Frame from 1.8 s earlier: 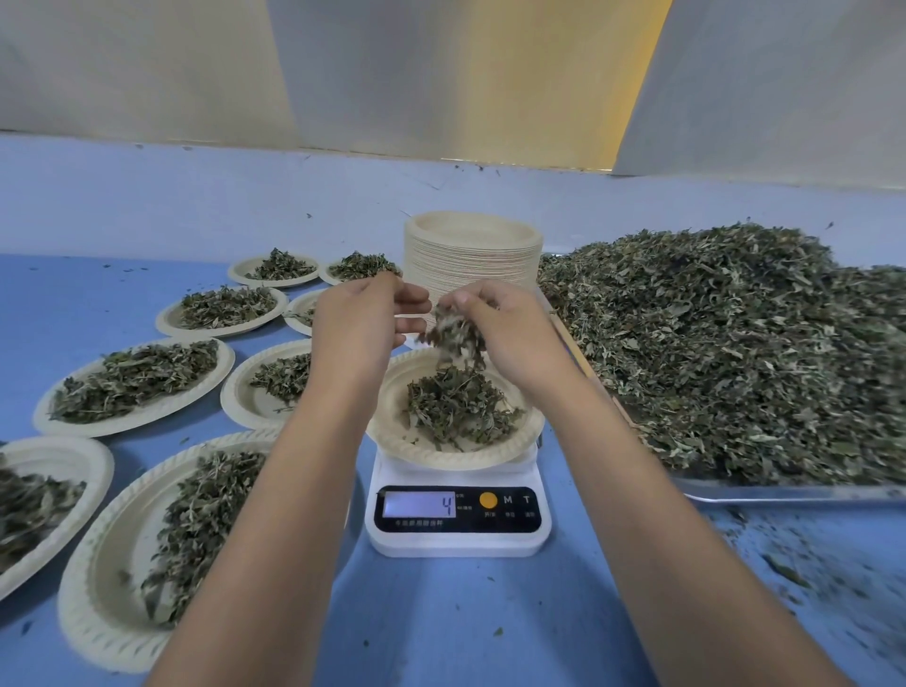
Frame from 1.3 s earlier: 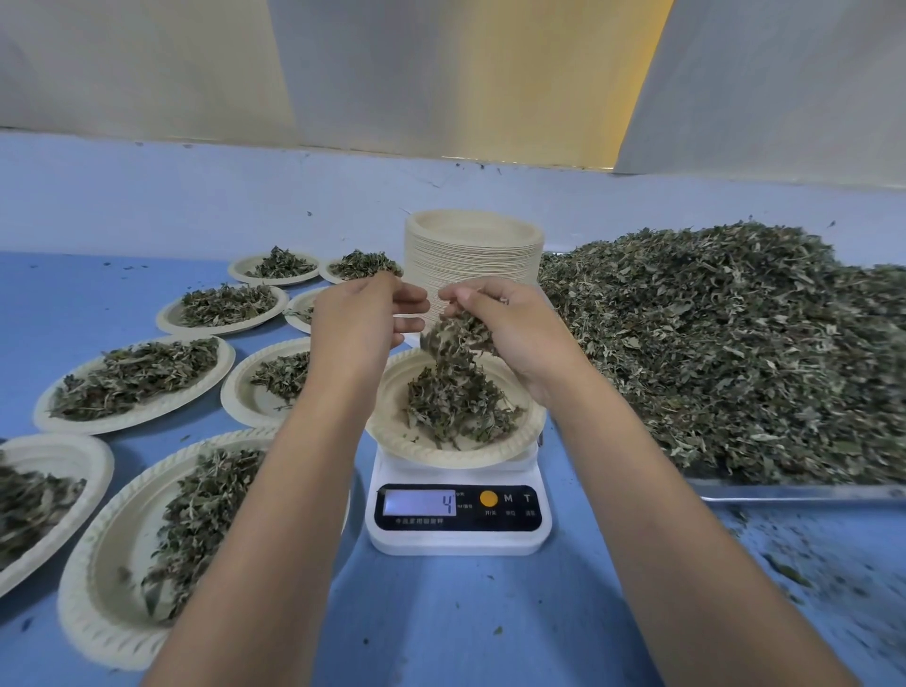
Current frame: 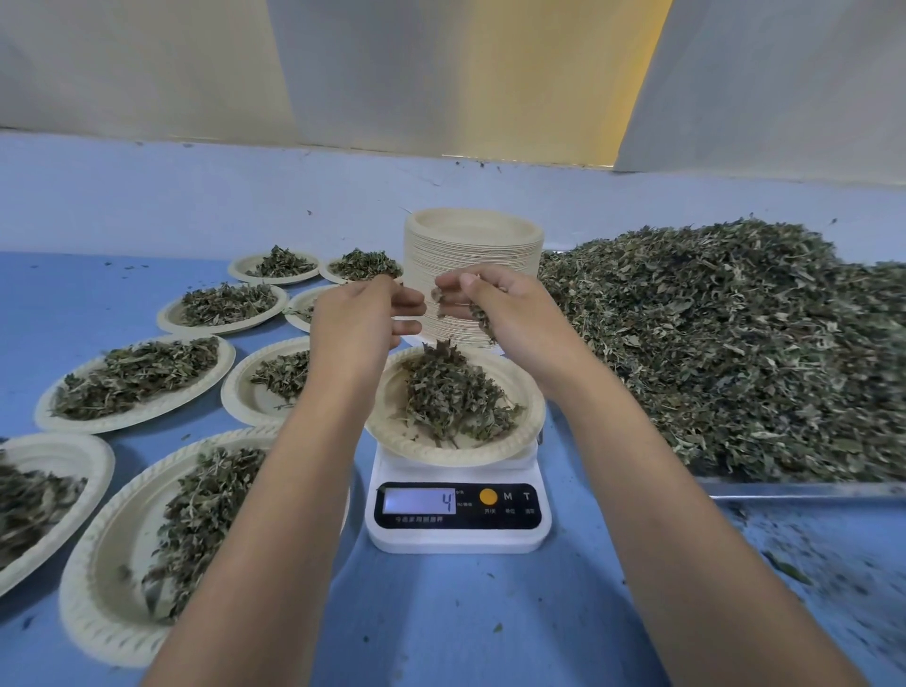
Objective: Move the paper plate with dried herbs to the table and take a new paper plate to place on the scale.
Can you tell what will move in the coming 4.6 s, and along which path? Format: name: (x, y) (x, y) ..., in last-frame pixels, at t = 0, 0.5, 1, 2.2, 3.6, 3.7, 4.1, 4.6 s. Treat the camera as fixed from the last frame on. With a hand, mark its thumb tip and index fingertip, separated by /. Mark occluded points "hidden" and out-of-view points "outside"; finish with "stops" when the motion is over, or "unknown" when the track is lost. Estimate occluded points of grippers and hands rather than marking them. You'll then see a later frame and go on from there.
left hand: (386, 286)/(420, 295) (388, 286)/(420, 296) (389, 288)/(421, 297) (404, 292)/(435, 301) (490, 273)/(526, 285) (484, 271)/(521, 281) (471, 267)/(507, 276) (470, 271)/(506, 280)
right hand: (466, 277)/(437, 281) (490, 256)/(458, 258) (490, 259)/(461, 261) (467, 279)/(440, 292) (649, 370)/(642, 374) (636, 372)/(629, 374) (616, 387)/(608, 358) (594, 373)/(564, 355)

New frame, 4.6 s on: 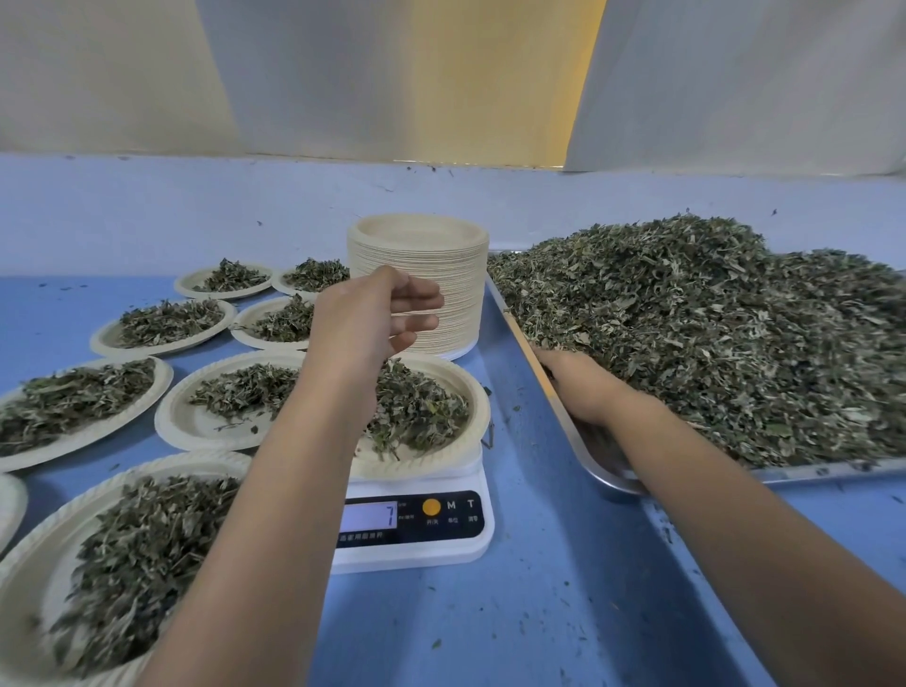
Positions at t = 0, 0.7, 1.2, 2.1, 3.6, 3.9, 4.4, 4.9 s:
left hand: (400, 278)/(435, 286) (397, 278)/(431, 285) (389, 278)/(423, 285) (387, 282)/(421, 289) (306, 275)/(343, 283) (311, 276)/(348, 283) (388, 296)/(419, 307) (378, 297)/(412, 310)
right hand: (546, 373)/(517, 356) (555, 389)/(543, 349) (558, 375)/(533, 373) (574, 335)/(563, 331) (380, 325)/(383, 319) (403, 291)/(407, 281) (545, 317)/(536, 318) (572, 335)/(567, 337)

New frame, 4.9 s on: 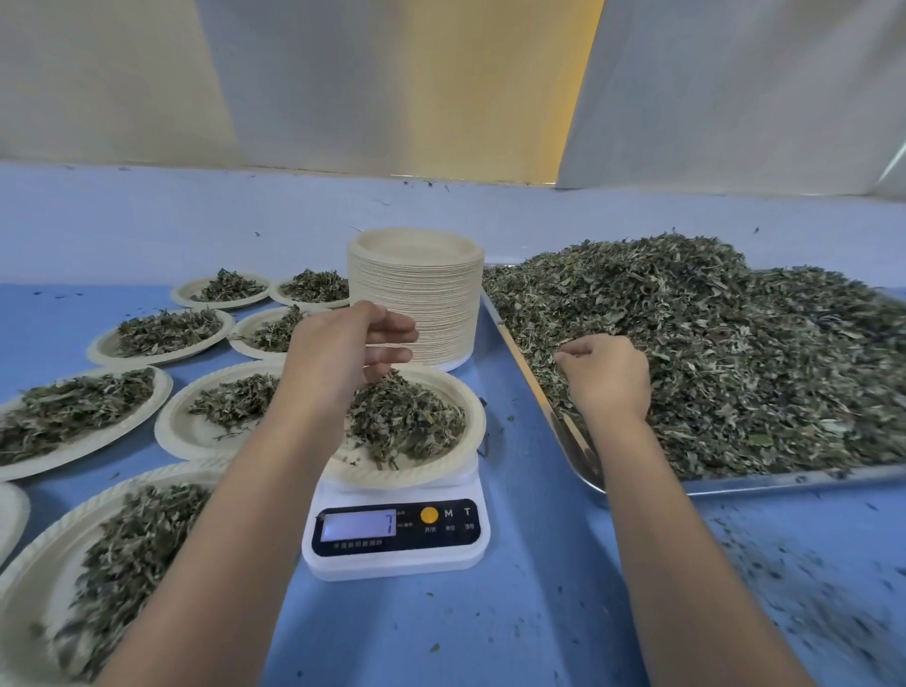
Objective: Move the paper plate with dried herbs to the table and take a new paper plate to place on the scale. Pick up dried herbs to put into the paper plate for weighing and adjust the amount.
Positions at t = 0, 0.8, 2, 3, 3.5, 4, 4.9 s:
paper plate with dried herbs: (399, 425) (399, 425) (385, 393) (91, 263) (89, 293) (112, 291) (114, 289)
left hand: (380, 311)/(412, 324) (372, 312)/(405, 323) (297, 363)/(298, 348) (72, 285)/(75, 288) (90, 307)/(99, 304) (69, 299)/(79, 318) (151, 269)/(167, 268)
right hand: (564, 348)/(559, 350) (551, 332)/(548, 317) (452, 370)/(433, 311) (236, 265)/(239, 258) (228, 279)/(237, 291) (223, 281)/(234, 287) (208, 264)/(193, 261)

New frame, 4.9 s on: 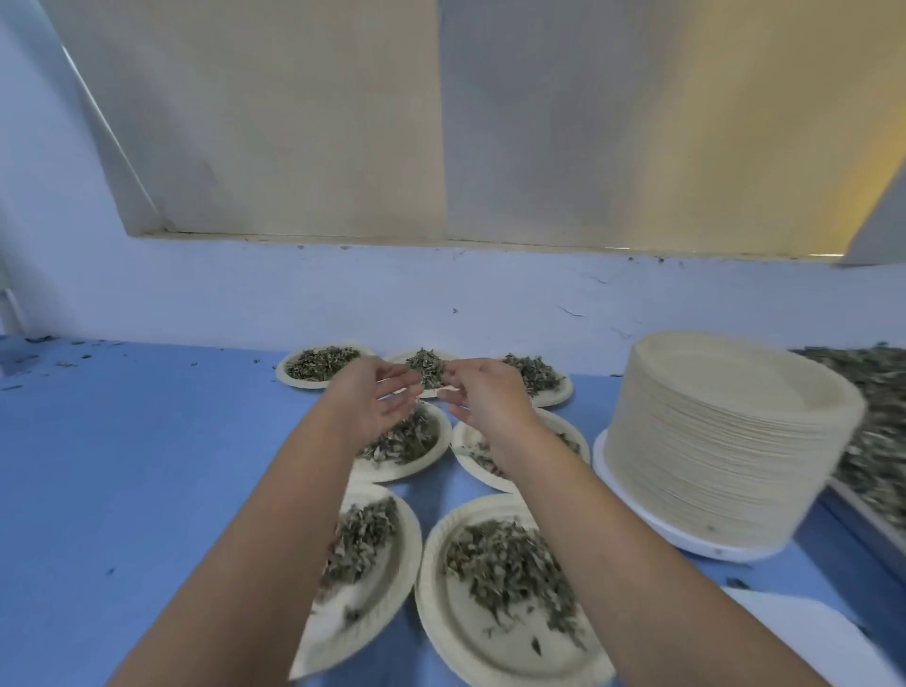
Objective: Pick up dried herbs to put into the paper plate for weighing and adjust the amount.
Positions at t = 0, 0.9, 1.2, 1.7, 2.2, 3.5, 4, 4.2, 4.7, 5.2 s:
beige paper plate: (745, 377) (745, 377) (745, 377) (736, 373) (748, 435) outside outside stops
left hand: (393, 372)/(411, 373) (695, 513)/(733, 498) (699, 517)/(738, 499) (717, 519)/(755, 506) (648, 441)/(666, 471) (626, 577)/(636, 641) outside outside outside outside
right hand: (456, 373)/(442, 369) (826, 481)/(797, 452) (774, 396)/(733, 388) (772, 398)/(735, 400) (837, 562)/(798, 522) outside outside/(896, 463) (874, 508)/(840, 466) outside outside

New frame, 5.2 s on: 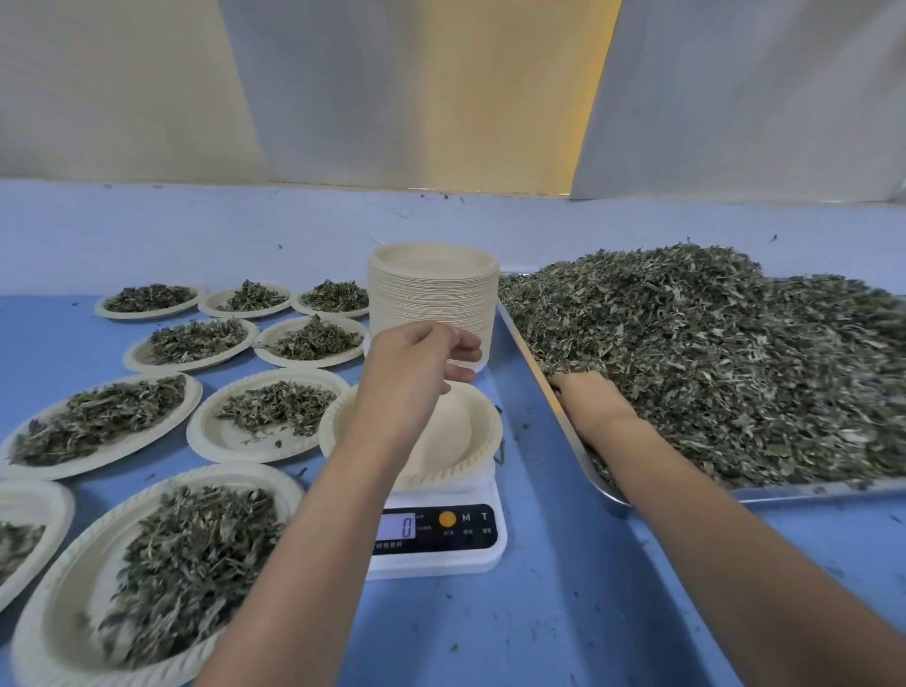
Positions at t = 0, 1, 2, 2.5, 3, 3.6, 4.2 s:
large handful of dried herbs: (572, 382) (589, 373) (410, 340) (405, 368) (385, 375) (342, 347) (340, 348)
left hand: (446, 333)/(480, 341) (436, 342)/(466, 348) (306, 309)/(322, 309) (386, 316)/(395, 317) (364, 350)/(368, 328) (342, 333)/(341, 313) (339, 333)/(339, 311)
right hand: (566, 392)/(548, 389) (587, 349)/(594, 336) (411, 325)/(403, 305) (400, 371)/(393, 335) (382, 381)/(373, 349) (399, 380)/(402, 381) (418, 332)/(420, 327)

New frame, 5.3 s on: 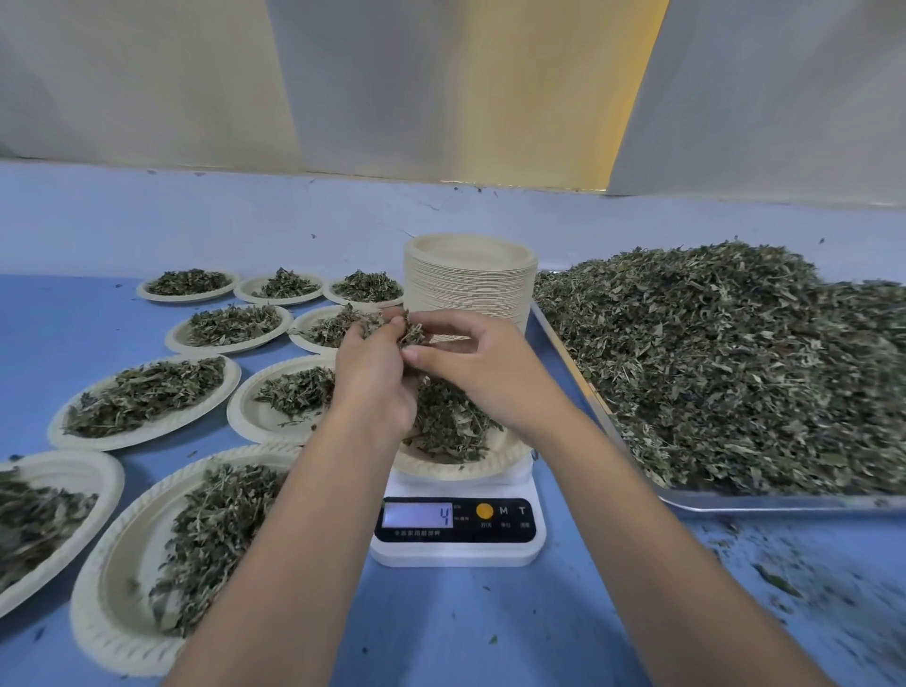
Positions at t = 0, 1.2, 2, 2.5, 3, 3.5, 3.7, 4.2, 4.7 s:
large handful of dried herbs: (394, 331) (374, 335) (374, 335) (393, 338) (398, 333) (421, 345) (411, 342) (371, 333) (364, 334)
left hand: (402, 321)/(366, 315) (381, 324)/(383, 309) (382, 324)/(382, 311) (400, 319)/(400, 301) (402, 318)/(400, 304) (431, 319)/(448, 310) (408, 317)/(424, 308) (379, 312)/(396, 304) (373, 314)/(389, 306)
right hand: (404, 353)/(398, 315) (462, 365)/(436, 350) (460, 344)/(453, 334) (470, 348)/(430, 330) (412, 341)/(417, 306) (442, 349)/(432, 333) (456, 335)/(453, 323) (438, 336)/(452, 345) (443, 343)/(452, 342)

